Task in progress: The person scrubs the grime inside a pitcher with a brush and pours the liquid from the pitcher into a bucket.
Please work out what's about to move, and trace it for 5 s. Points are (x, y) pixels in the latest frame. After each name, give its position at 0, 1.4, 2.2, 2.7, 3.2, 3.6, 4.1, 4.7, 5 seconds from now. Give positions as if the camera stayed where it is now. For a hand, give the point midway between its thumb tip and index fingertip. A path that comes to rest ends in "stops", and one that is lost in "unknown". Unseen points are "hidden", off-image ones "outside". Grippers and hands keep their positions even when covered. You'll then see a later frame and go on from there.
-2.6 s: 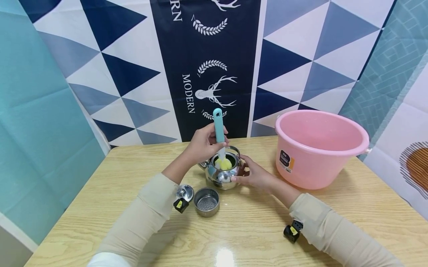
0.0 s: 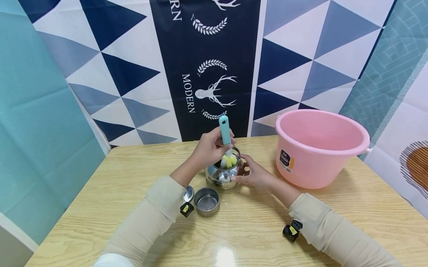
sponge bottle brush with teal handle: (227, 148) (226, 145) (220, 145) (219, 143) (226, 143) (228, 144) (223, 145) (220, 142) (224, 140)
left hand: (239, 141) (238, 138) (232, 139) (232, 136) (239, 136) (240, 137) (235, 139) (232, 134) (236, 132)

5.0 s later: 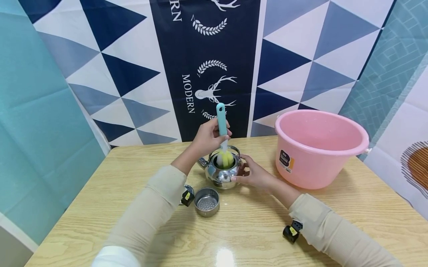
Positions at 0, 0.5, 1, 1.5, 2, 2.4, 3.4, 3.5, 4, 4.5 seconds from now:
sponge bottle brush with teal handle: (223, 140) (222, 138) (218, 139) (222, 140) (225, 142) (222, 140) (226, 144) (226, 144) (224, 145) (213, 143)
left hand: (236, 132) (232, 130) (229, 132) (234, 136) (238, 135) (233, 133) (238, 138) (238, 138) (235, 139) (223, 136)

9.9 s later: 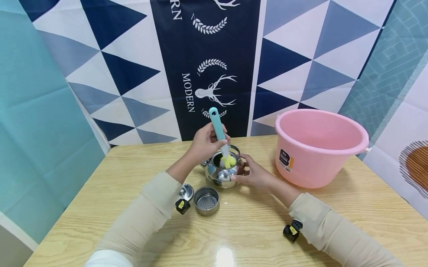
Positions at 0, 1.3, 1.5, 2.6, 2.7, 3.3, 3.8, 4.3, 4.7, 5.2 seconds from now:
sponge bottle brush with teal handle: (222, 142) (218, 139) (219, 138) (217, 131) (216, 131) (211, 127) (203, 128) (186, 134) (176, 140) (168, 146)
left hand: (233, 136) (230, 133) (230, 132) (227, 121) (226, 120) (219, 115) (211, 118) (190, 123) (173, 130) (159, 138)

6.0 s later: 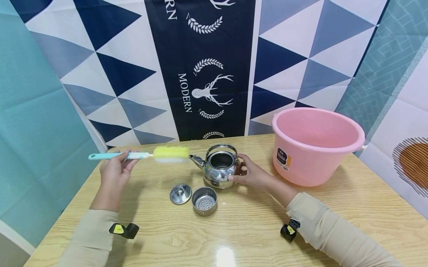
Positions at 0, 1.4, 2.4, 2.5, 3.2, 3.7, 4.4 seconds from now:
sponge bottle brush with teal handle: (139, 156) (145, 170) (147, 176) stops
left hand: (128, 150) (138, 166) (139, 179) (139, 181) (147, 179) (167, 169) (194, 160)
right hand: (239, 166) (240, 165) (240, 165) (240, 165) (240, 165) (239, 165) (243, 156)

